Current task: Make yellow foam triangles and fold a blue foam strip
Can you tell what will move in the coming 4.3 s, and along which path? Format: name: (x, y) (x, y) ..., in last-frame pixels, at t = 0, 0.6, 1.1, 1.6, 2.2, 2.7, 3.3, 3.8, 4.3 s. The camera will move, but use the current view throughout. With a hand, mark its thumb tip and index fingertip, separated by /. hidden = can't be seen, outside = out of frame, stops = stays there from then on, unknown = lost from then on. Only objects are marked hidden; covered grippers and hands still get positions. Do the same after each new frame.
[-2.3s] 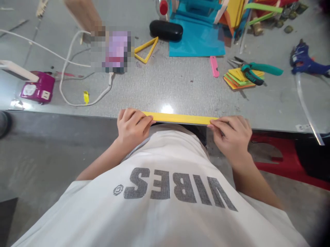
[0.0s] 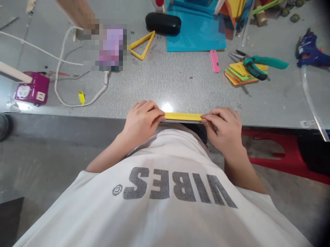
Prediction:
left hand: (162, 115)/(163, 119) (162, 114)/(164, 117) (161, 119)/(165, 117) (167, 129)/(170, 114) (155, 123)/(160, 114) (146, 113)/(144, 118) (149, 111)/(143, 113) (162, 127)/(165, 107) (167, 129)/(169, 112)
right hand: (203, 120)/(201, 120) (202, 119)/(201, 120) (202, 118)/(201, 121) (177, 128)/(169, 117) (206, 128)/(206, 118) (215, 119)/(214, 123) (198, 121)/(186, 115) (163, 130)/(153, 117) (201, 133)/(198, 117)

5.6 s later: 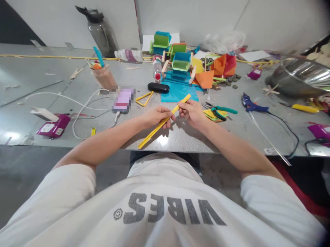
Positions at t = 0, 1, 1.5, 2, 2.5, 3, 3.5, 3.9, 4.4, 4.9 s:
long yellow foam strip: (164, 121) (161, 118) (160, 118) (160, 117) (157, 117) (158, 119) stops
blue hot glue gun: (252, 105) (252, 105) (251, 105) (271, 75) (191, 97) (190, 105) (188, 109) (189, 108) (193, 105) (197, 103)
left hand: (176, 114)/(174, 119) (166, 113)/(167, 117) (167, 111)/(167, 116) (167, 107)/(167, 114) (164, 108)/(166, 112) (164, 110)/(166, 114) (166, 111)/(167, 115) stops
right hand: (175, 103)/(180, 105) (275, 56)/(263, 66) (254, 111)/(250, 104) (262, 78)/(259, 84) (191, 99)/(190, 105) (188, 105)/(192, 111) (184, 107)/(192, 116) (186, 106)/(196, 114) (187, 103)/(199, 112) (190, 100)/(199, 112)

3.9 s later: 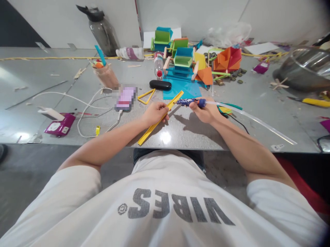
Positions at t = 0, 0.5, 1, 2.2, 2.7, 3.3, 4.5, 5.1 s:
long yellow foam strip: (161, 117) (162, 117) (161, 117) (161, 116) (162, 116) (162, 116) (158, 127) (154, 125)
blue hot glue gun: (192, 103) (196, 100) (199, 98) (270, 73) (255, 99) stops
left hand: (168, 109)/(170, 112) (169, 109)/(170, 113) (169, 109)/(170, 113) (168, 110)/(171, 104) (171, 112)/(173, 106) (169, 110)/(173, 107) (169, 113)/(170, 116) (169, 113)/(169, 115)
right hand: (188, 102)/(199, 111) (190, 99)/(202, 108) (192, 96)/(203, 108) (255, 84)/(263, 83) (264, 88)/(270, 78) (172, 92)/(180, 97) (171, 103)/(176, 109) (172, 105)/(175, 109)

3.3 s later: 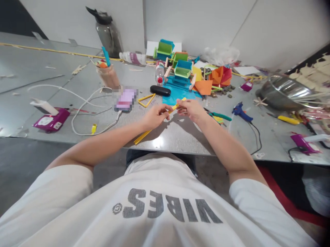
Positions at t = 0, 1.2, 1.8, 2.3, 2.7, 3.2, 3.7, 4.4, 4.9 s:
long yellow foam strip: (160, 119) (156, 130) (153, 128) (155, 125) (154, 124) (154, 126) (165, 117) (170, 113) (171, 110)
left hand: (168, 114)/(172, 112) (168, 117)/(168, 120) (168, 117)/(167, 119) (167, 118)/(166, 119) (166, 119)/(165, 118) (167, 118)/(165, 119) (167, 122)/(171, 119) (163, 119)/(168, 117) (164, 115)/(164, 120)
right hand: (172, 98)/(179, 103) (170, 108)/(174, 114) (170, 110)/(173, 114) (168, 112)/(173, 114) (171, 111)/(174, 113) (167, 115)/(173, 115) (183, 102)/(188, 105) (178, 102)/(181, 106) (181, 99)/(182, 103)

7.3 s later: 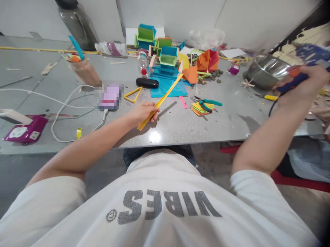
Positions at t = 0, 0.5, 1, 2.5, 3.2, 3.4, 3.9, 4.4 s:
blue hot glue gun: (308, 63) (198, 87) (186, 98) (180, 101) (182, 98) (183, 97) (186, 96) (183, 98)
right hand: (301, 71)/(279, 67) (197, 88)/(190, 95) (182, 101)/(183, 107) (177, 101)/(183, 113) (179, 98)/(183, 107) unknown

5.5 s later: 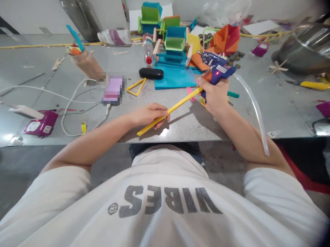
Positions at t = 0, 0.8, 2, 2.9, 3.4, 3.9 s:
long yellow foam strip: (171, 110) (162, 129) (165, 122) (166, 92) stops
blue hot glue gun: (217, 67) (191, 85) (197, 79) (209, 73) (185, 99) (183, 101)
left hand: (169, 114)/(168, 122) (178, 109)/(176, 117) (171, 120)/(169, 121) (160, 103)/(163, 106) stops
right hand: (195, 72)/(202, 78) (174, 95)/(181, 95) (179, 87)/(188, 90) (195, 78)/(195, 84) (174, 104)/(186, 107) (175, 105)/(189, 108)

